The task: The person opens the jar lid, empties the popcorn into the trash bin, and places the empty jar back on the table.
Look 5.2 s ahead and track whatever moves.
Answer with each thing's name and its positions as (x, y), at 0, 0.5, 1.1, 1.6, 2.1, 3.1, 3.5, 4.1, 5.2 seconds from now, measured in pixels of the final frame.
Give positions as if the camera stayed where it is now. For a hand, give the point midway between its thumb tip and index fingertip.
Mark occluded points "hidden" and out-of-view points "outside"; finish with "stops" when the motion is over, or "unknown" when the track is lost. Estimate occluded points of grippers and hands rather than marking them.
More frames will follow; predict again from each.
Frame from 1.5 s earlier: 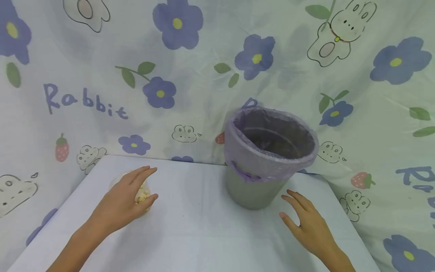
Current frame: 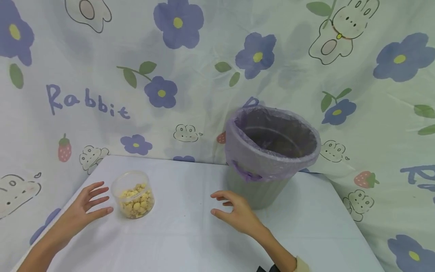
clear plastic jar: (135, 197) (135, 197) (135, 197) (135, 197) (136, 196) (141, 195) (144, 193) (152, 192) (183, 197)
clear round jar lid: (130, 185) (130, 185) (130, 185) (130, 185) (130, 185) (136, 183) (138, 182) (147, 180) (179, 190)
yellow popcorn: (137, 201) (137, 201) (137, 201) (137, 201) (140, 200) (144, 197) (146, 197) (156, 195) (186, 196)
left hand: (98, 196) (102, 195) (104, 196) (106, 196) (114, 196) (120, 194) (122, 192) (131, 189) (162, 198)
right hand: (203, 206) (183, 200) (165, 199) (155, 197) (144, 193) (143, 190) (144, 188) (153, 186) (175, 196)

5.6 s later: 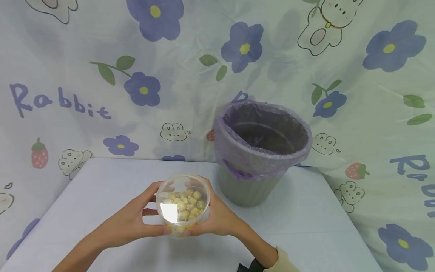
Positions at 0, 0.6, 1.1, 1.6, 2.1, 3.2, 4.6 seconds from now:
clear plastic jar: (182, 208) (205, 212) (202, 234) (207, 239) (207, 237) (208, 223) (208, 233)
clear round jar lid: (183, 199) (207, 204) (205, 226) (209, 232) (209, 229) (210, 212) (211, 224)
yellow popcorn: (184, 208) (204, 213) (203, 233) (207, 238) (206, 236) (208, 222) (206, 232)
left hand: (166, 207) (187, 210) (193, 223) (196, 232) (198, 228) (202, 212) (196, 216)
right hand: (180, 205) (201, 210) (200, 232) (204, 238) (202, 234) (202, 216) (201, 231)

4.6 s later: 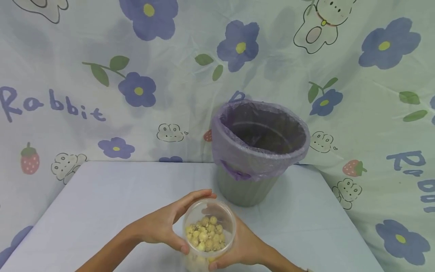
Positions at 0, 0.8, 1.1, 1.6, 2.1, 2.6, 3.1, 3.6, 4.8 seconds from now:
clear plastic jar: (207, 236) (211, 214) (211, 214) (208, 225) (210, 212) (207, 225) (210, 211) (206, 224) (207, 218)
clear round jar lid: (210, 227) (213, 203) (213, 203) (211, 215) (212, 202) (209, 212) (212, 201) (208, 213) (207, 206)
yellow popcorn: (205, 235) (210, 214) (210, 214) (207, 226) (210, 212) (206, 225) (210, 211) (205, 225) (206, 218)
left hand: (195, 219) (200, 205) (198, 204) (196, 214) (198, 206) (193, 212) (198, 204) (196, 212) (195, 207)
right hand: (200, 234) (203, 212) (203, 211) (201, 223) (203, 210) (201, 221) (202, 208) (199, 221) (199, 216)

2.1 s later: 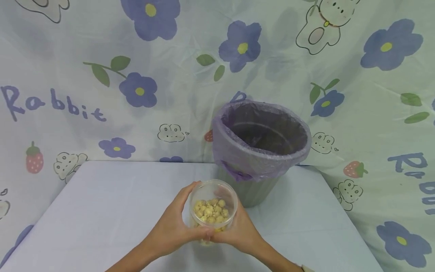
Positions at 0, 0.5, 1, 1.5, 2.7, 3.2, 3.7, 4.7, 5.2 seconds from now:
clear plastic jar: (211, 212) (208, 225) (211, 212) (207, 225) (208, 219) (213, 218) (223, 219) (249, 219) (261, 218)
clear round jar lid: (213, 202) (211, 213) (214, 202) (210, 214) (209, 207) (190, 194) (172, 199) (165, 231) (163, 231)
yellow popcorn: (211, 212) (207, 225) (211, 212) (207, 226) (207, 219) (213, 219) (222, 220) (248, 222) (258, 222)
left hand: (200, 206) (195, 213) (199, 204) (198, 213) (197, 208) (178, 194) (161, 198) (156, 227) (151, 233)
right hand: (204, 210) (202, 222) (204, 209) (200, 221) (200, 217) (205, 215) (216, 216) (243, 216) (256, 214)

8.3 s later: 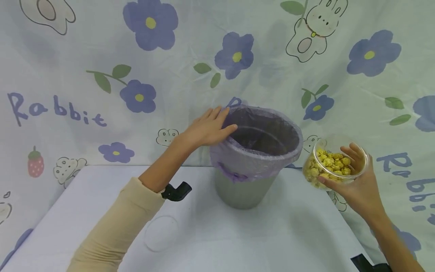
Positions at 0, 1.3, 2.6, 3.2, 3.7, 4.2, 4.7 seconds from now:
clear plastic jar: (334, 163) (313, 118) (301, 115) (292, 117) (289, 116) stops
yellow popcorn: (328, 167) (314, 120) (303, 118) (290, 121) (287, 121) (285, 121) (274, 129)
right hand: (331, 162) (309, 116) (296, 116) (289, 118) (288, 115) (286, 113) (284, 113)

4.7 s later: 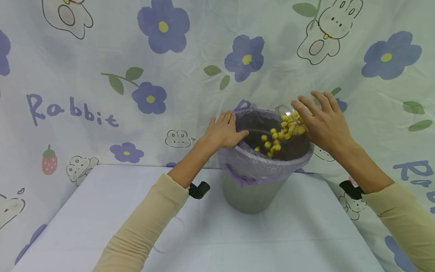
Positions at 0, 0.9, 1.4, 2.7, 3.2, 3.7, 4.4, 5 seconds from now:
clear plastic jar: (296, 118) (303, 113) (302, 114) (350, 157) (349, 184) (339, 207) (330, 222) (327, 225)
right hand: (294, 115) (292, 116) (291, 117) (350, 151) (345, 182) (339, 206) (332, 220) (332, 225)

